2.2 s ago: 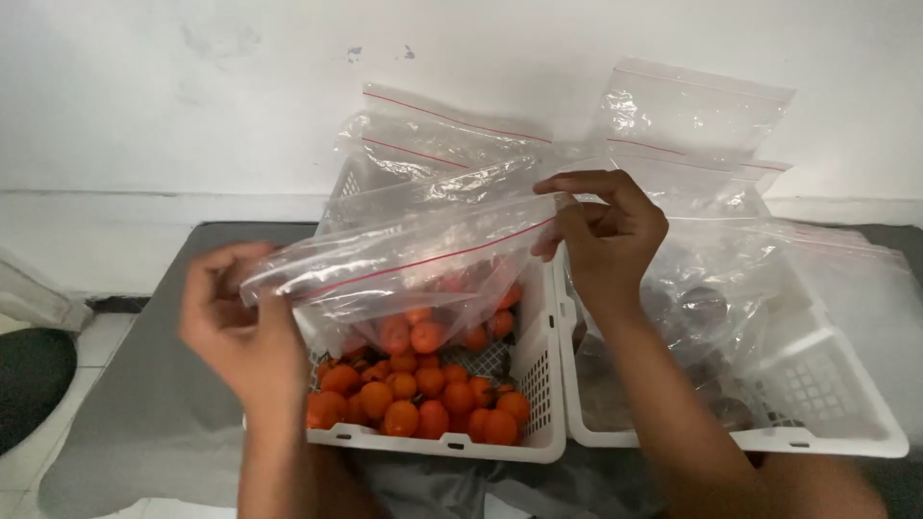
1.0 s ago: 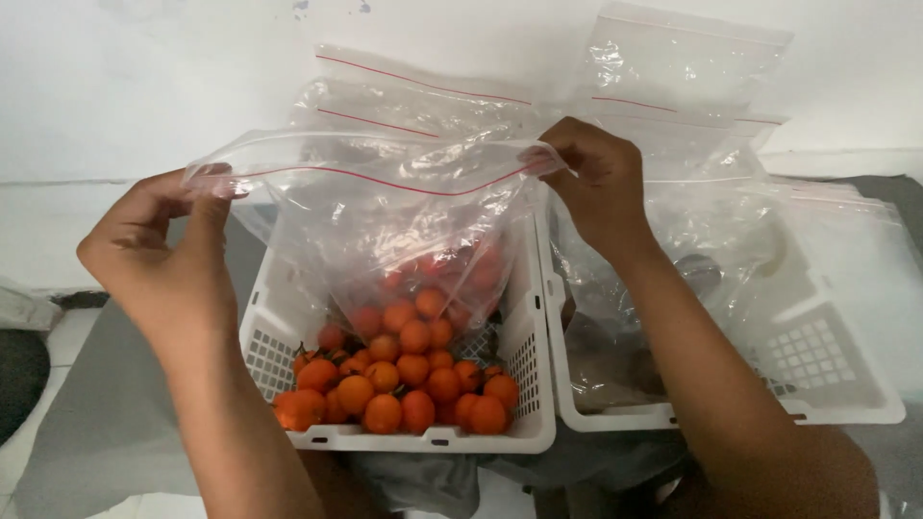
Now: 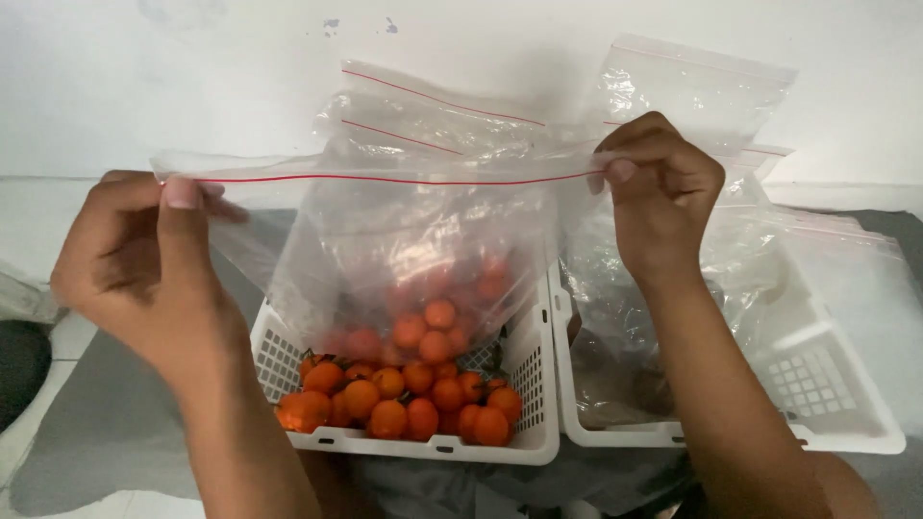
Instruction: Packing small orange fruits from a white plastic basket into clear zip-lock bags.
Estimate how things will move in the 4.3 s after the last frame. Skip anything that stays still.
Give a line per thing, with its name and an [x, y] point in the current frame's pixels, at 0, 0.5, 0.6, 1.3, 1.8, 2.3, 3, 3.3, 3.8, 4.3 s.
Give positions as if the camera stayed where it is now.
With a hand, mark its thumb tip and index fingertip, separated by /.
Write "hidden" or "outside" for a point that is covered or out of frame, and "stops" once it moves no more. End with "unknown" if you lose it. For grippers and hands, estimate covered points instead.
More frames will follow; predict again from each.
clear zip-lock bag with orange fruits: [404, 248] [383, 260] [387, 261] [398, 209] [386, 237] [327, 214] [325, 212] [323, 212] [337, 188] [452, 237]
left hand: [180, 176]/[205, 199] [102, 201]/[134, 204] [100, 193]/[138, 200] [208, 159]/[207, 181] [127, 179]/[83, 161] [493, 234]/[502, 227] [485, 234]/[482, 248] [474, 238]/[477, 250] [489, 243]/[498, 257] [467, 246]/[481, 263]
right hand: [607, 157]/[604, 166] [609, 159]/[595, 167] [591, 179]/[575, 178] [590, 187]/[611, 186] [552, 193]/[561, 193] [514, 231]/[524, 222] [515, 239]/[522, 237] [510, 245]/[516, 243] [507, 249]/[506, 246] [504, 243]/[502, 240]

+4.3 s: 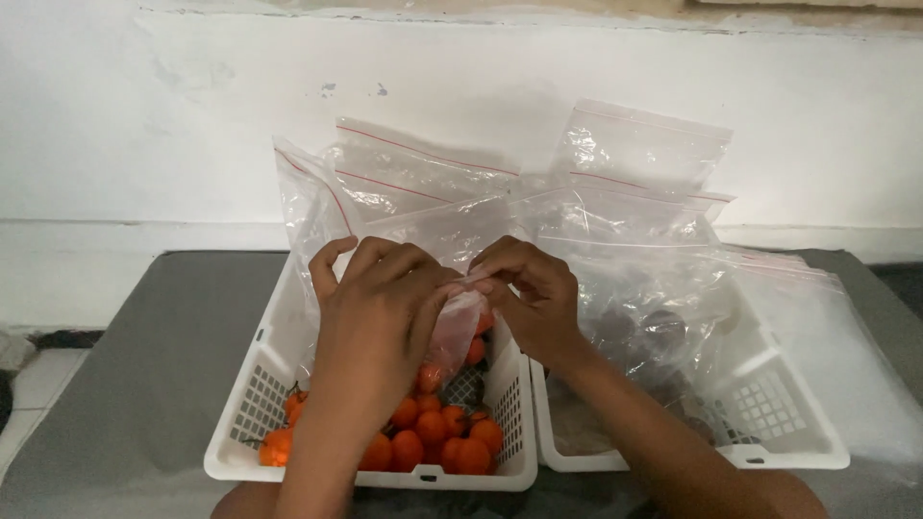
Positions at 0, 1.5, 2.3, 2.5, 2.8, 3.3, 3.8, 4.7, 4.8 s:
clear zip-lock bag with orange fruits: [433, 274] [431, 267] [444, 294] [442, 297] [444, 295] [438, 294] [438, 300] [445, 307] [446, 308]
left hand: [445, 281]/[458, 297] [464, 284]/[463, 278] [456, 275]/[455, 278] [457, 276]/[457, 285] [454, 268]/[456, 281] [452, 271]/[458, 282] [465, 273]/[465, 284] [455, 270]/[452, 283] [456, 272]/[448, 281]

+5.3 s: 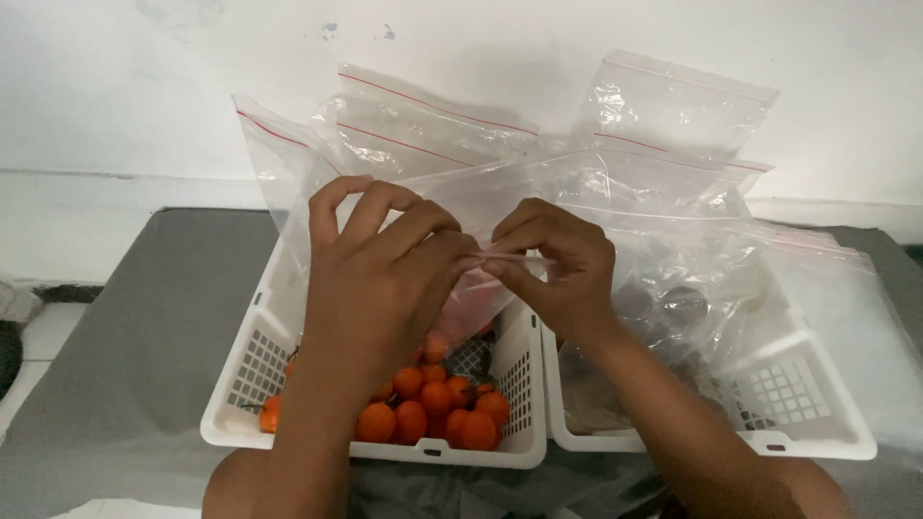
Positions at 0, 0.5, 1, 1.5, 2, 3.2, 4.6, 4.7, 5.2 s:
clear zip-lock bag with orange fruits: [461, 285] [456, 283] [424, 260] [421, 262] [458, 282] stops
left hand: [470, 235]/[468, 251] [460, 239]/[458, 255] [448, 254]/[440, 201] [452, 262]/[437, 228] [465, 239]/[463, 260] [449, 232]/[454, 256] [456, 228]/[455, 250] [456, 229]/[452, 243] [432, 223]/[451, 244]
right hand: [481, 258]/[489, 256] [483, 260]/[489, 257] [497, 243]/[501, 242] [488, 250]/[494, 252] [479, 258]/[483, 258] [466, 265]/[477, 248] [488, 228]/[489, 251] [504, 227]/[488, 247] [496, 239]/[485, 242]

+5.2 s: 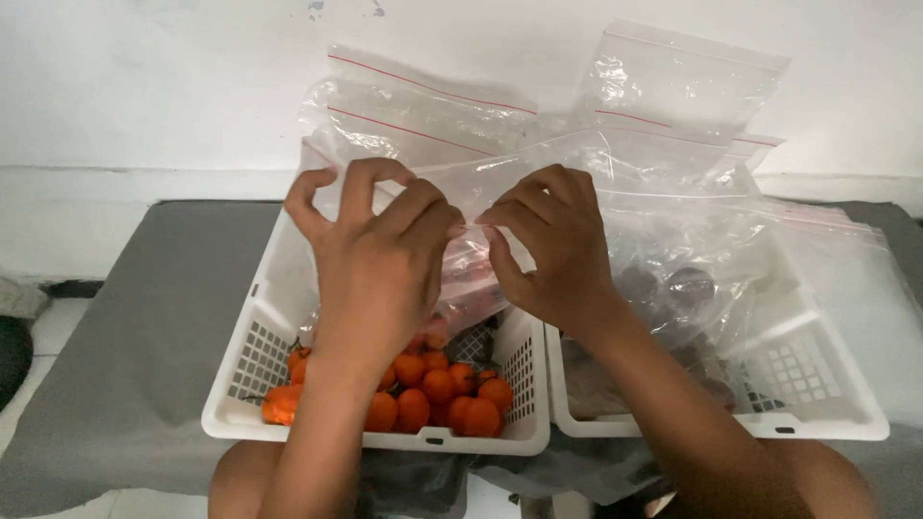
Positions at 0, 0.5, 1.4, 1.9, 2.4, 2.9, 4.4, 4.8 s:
clear zip-lock bag with orange fruits: [454, 267] [450, 273] [442, 280] [452, 283] [446, 283] [449, 286] [429, 250] [405, 221]
left hand: [429, 207]/[448, 230] [448, 210]/[449, 233] [429, 204]/[434, 228] [454, 213]/[459, 233] [475, 226]/[459, 233] [465, 229]/[462, 235] [315, 172]/[326, 183] [223, 160]/[219, 174]
right hand: [496, 223]/[485, 226] [499, 220]/[491, 236] [488, 236]/[492, 247] [484, 236]/[483, 237] [484, 228]/[486, 234] [493, 231]/[496, 241] [501, 204]/[516, 192] [558, 158]/[570, 180]

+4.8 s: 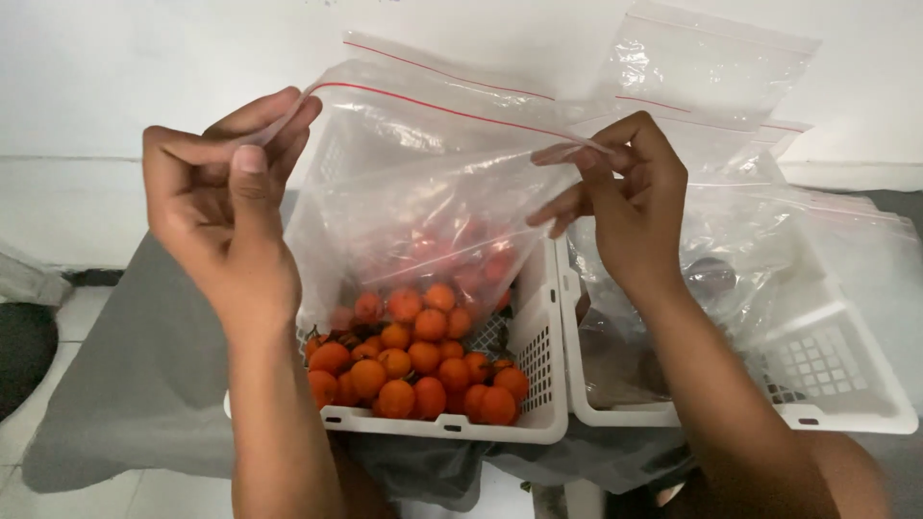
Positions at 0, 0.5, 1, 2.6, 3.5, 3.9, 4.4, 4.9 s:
clear zip-lock bag with orange fruits: [425, 209] [448, 206] [452, 218] [414, 86] [424, 120] [407, 127] [428, 138] [426, 148]
left hand: [247, 146]/[241, 161] [393, 162]/[409, 151] [390, 248]/[390, 230] [375, 213]/[327, 98] [356, 165]/[323, 144] [292, 131]/[282, 127] [411, 181]/[356, 97] [434, 235]/[425, 145]
right hand: [580, 144]/[592, 168] [557, 172]/[554, 171] [547, 213]/[568, 163] outside outside [528, 21]/[523, 21] [487, 68]/[539, 13] [434, 203]/[423, 142]

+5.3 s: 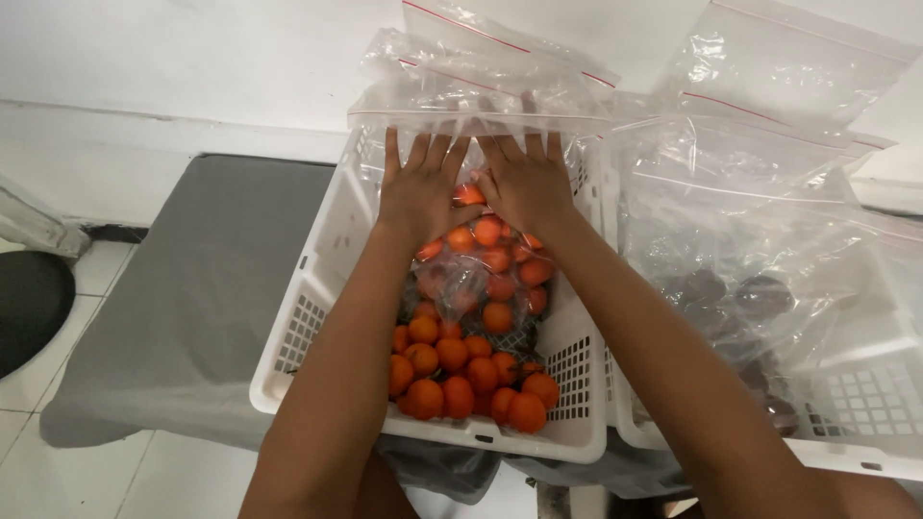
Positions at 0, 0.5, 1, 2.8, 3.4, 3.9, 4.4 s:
clear zip-lock bag with orange fruits: [469, 166] [474, 154] [459, 150] [462, 168] [459, 175] [485, 196] [485, 196]
left hand: [479, 214]/[462, 135] [462, 233]/[477, 141] [436, 234]/[470, 131] [508, 205]/[492, 135] [492, 170]/[497, 142] [573, 253]/[572, 228] [557, 293]/[563, 259]
right hand: [474, 178]/[478, 130] [459, 274]/[460, 279] [442, 277]/[450, 289] outside [911, 414]/[911, 390] outside unknown

